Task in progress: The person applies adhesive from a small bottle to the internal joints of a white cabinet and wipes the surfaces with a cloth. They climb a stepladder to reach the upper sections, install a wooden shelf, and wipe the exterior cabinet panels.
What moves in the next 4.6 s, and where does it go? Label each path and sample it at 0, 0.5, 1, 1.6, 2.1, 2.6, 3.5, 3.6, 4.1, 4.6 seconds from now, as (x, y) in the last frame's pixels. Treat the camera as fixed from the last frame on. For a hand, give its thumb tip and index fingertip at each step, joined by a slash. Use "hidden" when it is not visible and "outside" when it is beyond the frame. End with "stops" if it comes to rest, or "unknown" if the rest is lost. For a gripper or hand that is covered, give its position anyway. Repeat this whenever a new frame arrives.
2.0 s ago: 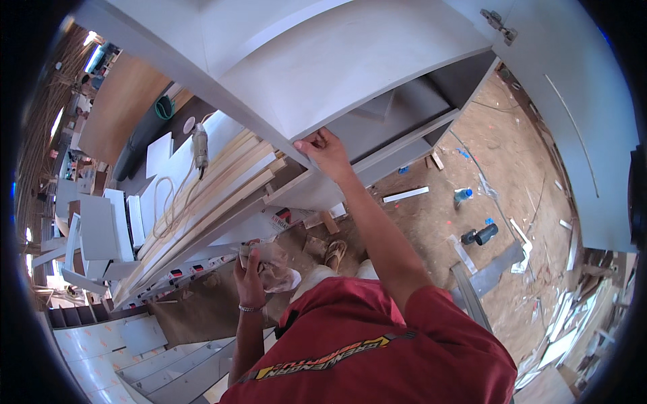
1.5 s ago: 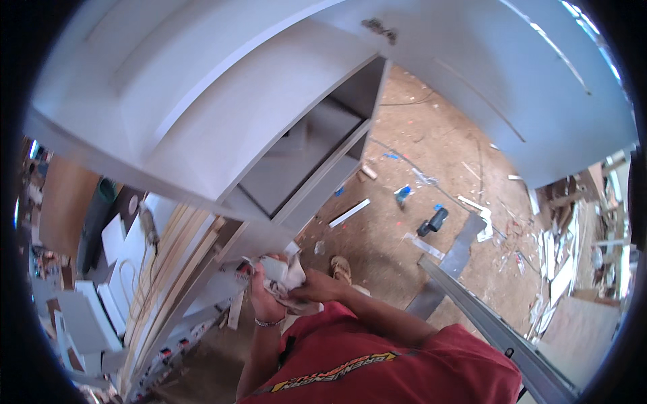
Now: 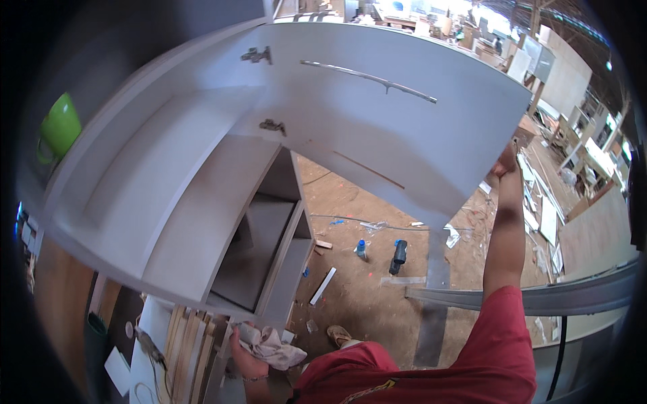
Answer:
small white glue bottle: (248, 332) (233, 370) (229, 382) (275, 329) (331, 255) (340, 223) (298, 172) (297, 170) (289, 158) (289, 157)
stained white cloth: (274, 349) (260, 384) (256, 397) (297, 346) (344, 270) (323, 291) hidden hidden hidden hidden
grey-white cabinet door: (389, 116) (343, 155) (194, 174) (178, 169) (196, 136) stops
left hand: (232, 330)/(244, 326) (218, 369)/(230, 365) (215, 380)/(227, 376) (261, 326)/(273, 321) (333, 255)/(326, 251) (321, 279)/(317, 282) (339, 332)/(332, 331) stops
right hand: (497, 125)/(478, 126) (403, 194)/(362, 200) (202, 286)/(194, 269) (224, 281)/(208, 263) (339, 252)/(337, 256) (341, 219)/(339, 224) (301, 172)/(297, 176) (300, 170)/(295, 175) (292, 158)/(287, 164) (292, 156)/(286, 161)

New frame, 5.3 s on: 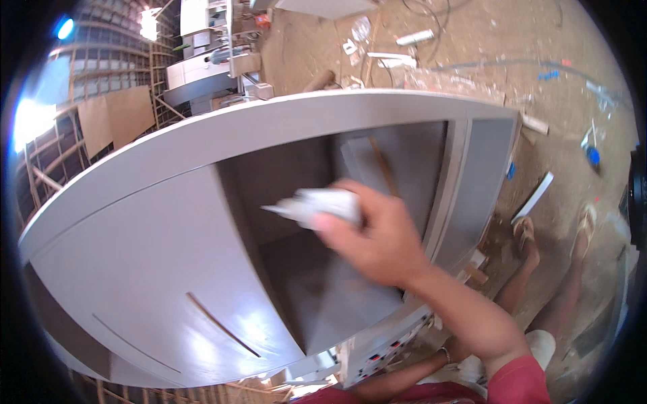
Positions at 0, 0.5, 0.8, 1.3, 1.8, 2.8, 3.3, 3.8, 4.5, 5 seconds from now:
small white glue bottle: (321, 208) (556, 309) (511, 359) hidden hidden hidden hidden hidden hidden hidden
stained white cloth: hidden (499, 301) (491, 369) (403, 379) hidden hidden hidden hidden hidden hidden
left hand: (482, 347)/(484, 329) (493, 287)/(498, 280) (482, 355)/(494, 329) (389, 369)/(389, 355) (463, 347)/(462, 343) (458, 345)/(459, 342) (452, 343)/(452, 339) stops
right hand: (317, 222)/(322, 212) (554, 306)/(555, 298) (506, 357)/(509, 351) unknown

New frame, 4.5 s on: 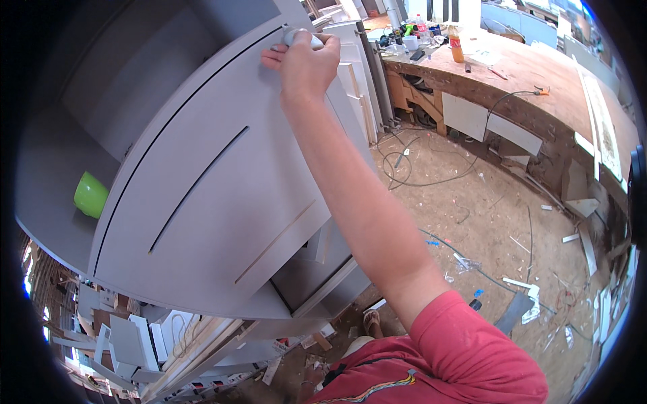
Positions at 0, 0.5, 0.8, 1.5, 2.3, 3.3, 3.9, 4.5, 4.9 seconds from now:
small white glue bottle: (300, 38) (304, 36) (295, 39) (315, 32) (300, 31) (294, 44) (293, 46) (287, 217) (258, 305)
stained white cloth: hidden hidden hidden (324, 364) hidden hidden hidden (311, 324) (291, 300)
left hand: (322, 365)/(319, 367) (323, 365)/(320, 367) (322, 363)/(319, 364) (323, 357)/(320, 356) (323, 368)/(319, 369) (323, 365)/(321, 368) (321, 365)/(317, 364) (290, 319)/(289, 306) (244, 311)/(249, 289)
right hand: (303, 34)/(307, 35) (308, 31)/(309, 32) (297, 34)/(303, 35) (320, 13)/(330, 19) (308, 16)/(317, 21) (297, 38)/(302, 40) (297, 40)/(301, 43) (277, 220)/(285, 207) (263, 201)/(265, 159)

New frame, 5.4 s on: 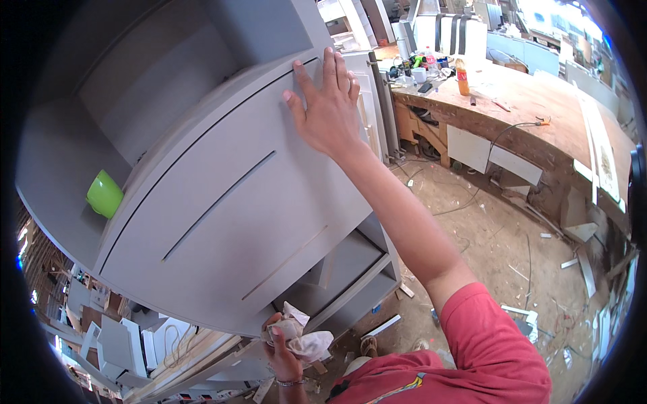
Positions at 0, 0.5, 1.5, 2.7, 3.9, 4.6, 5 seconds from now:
small white glue bottle: (285, 329) (292, 326) (269, 346) (280, 379) (331, 335) (310, 340) (297, 343)
stained white cloth: (307, 340) (312, 337) (295, 339) (265, 386) (292, 343) (272, 362) (265, 385)
left hand: (271, 329)/(275, 316) (282, 322)/(285, 312) (251, 344)/(266, 331) (277, 389)/(258, 370) (301, 365)/(281, 344) (285, 375)/(279, 364) (271, 387)/(253, 374)
right hand: (288, 95)/(301, 64) (303, 82)/(321, 57) (319, 357)/(318, 350) (286, 389)/(286, 376) (330, 346)/(326, 340) (290, 369)/(294, 366) (292, 334)/(301, 343)

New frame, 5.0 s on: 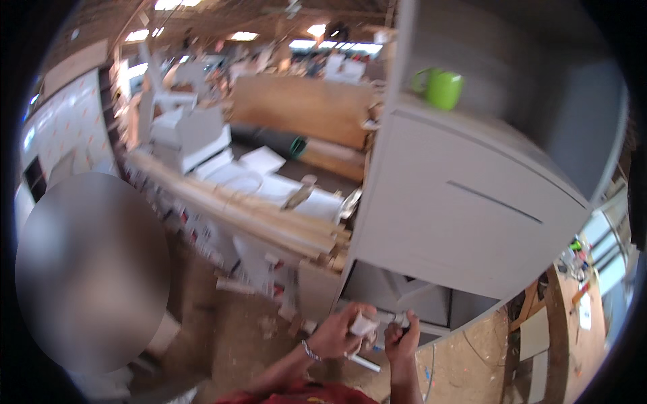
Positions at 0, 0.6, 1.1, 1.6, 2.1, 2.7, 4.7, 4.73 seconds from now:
small white glue bottle: (401, 321) (290, 342) (307, 368) outside outside outside hidden hidden
stained white cloth: (363, 326) (259, 342) outside hidden hidden hidden outside (543, 402)
left hand: (365, 332)/(367, 311) (264, 348)/(254, 331) outside unknown
right hand: (410, 313)/(403, 324) (292, 349)/(289, 341) (309, 371)/(301, 367) outside outside outside unknown

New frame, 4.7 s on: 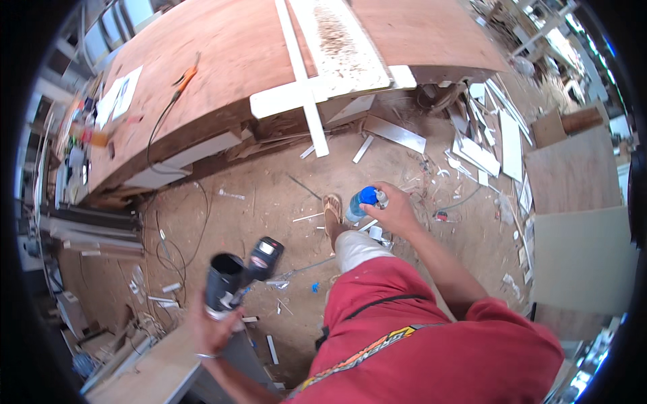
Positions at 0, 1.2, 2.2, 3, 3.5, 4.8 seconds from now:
small white glue bottle: (381, 198) (275, 43) (328, 285) outside outside outside
stained white cloth: (222, 314) (217, 26) (356, 236) outside outside outside
black cordless drill: (238, 275) (247, 9) (219, 45) hidden hidden hidden
plastic bottle with blue cap: (362, 202) (254, 3) (254, 71) hidden hidden hidden
left hand: (246, 310)/(211, 284) (233, 20)/(237, 10) (353, 229)/(367, 218) outside/(490, 402) outside outside
right hand: (365, 208)/(372, 188) (261, 42)/(280, 33) (316, 270)/(348, 251) outside outside outside

